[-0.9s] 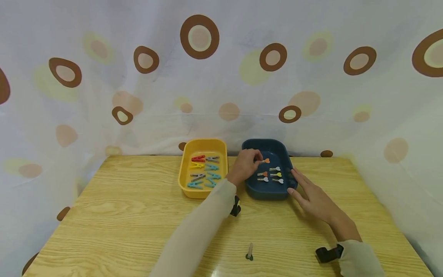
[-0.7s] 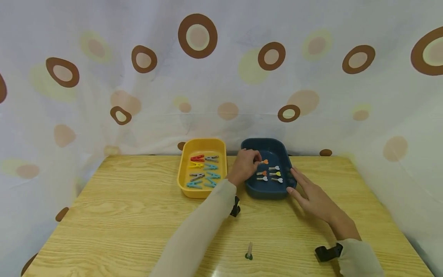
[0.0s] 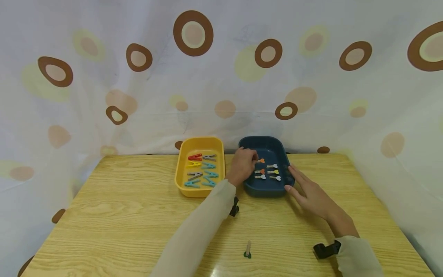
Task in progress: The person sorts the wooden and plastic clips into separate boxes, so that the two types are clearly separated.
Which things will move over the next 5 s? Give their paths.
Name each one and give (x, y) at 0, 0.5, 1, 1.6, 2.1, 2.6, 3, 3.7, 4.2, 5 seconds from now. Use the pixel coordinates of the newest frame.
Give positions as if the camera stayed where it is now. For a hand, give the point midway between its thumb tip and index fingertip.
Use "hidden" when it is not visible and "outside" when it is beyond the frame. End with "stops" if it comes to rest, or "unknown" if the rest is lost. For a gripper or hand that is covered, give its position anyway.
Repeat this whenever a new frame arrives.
wooden clip with green heart: (248, 250) (248, 250) (248, 250) (248, 250) (248, 250) (248, 250) (247, 250) (247, 222) (238, 208) (238, 200)
left hand: (261, 159) (264, 160) (267, 164) (273, 199) (260, 216) (256, 236) (253, 243) (251, 218) (242, 203) (239, 194)

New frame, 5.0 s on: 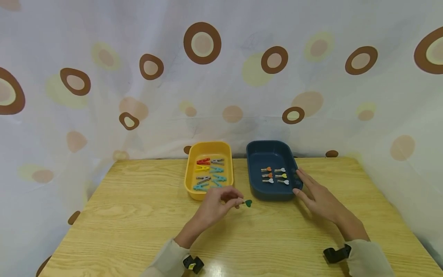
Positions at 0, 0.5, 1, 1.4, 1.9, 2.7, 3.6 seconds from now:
wooden clip with green heart: (246, 202) (257, 175) (270, 158) (276, 155) (277, 160) (277, 165) (276, 166)
left hand: (248, 197) (257, 172) (270, 159) (278, 155) (277, 159) (277, 164) (271, 164)

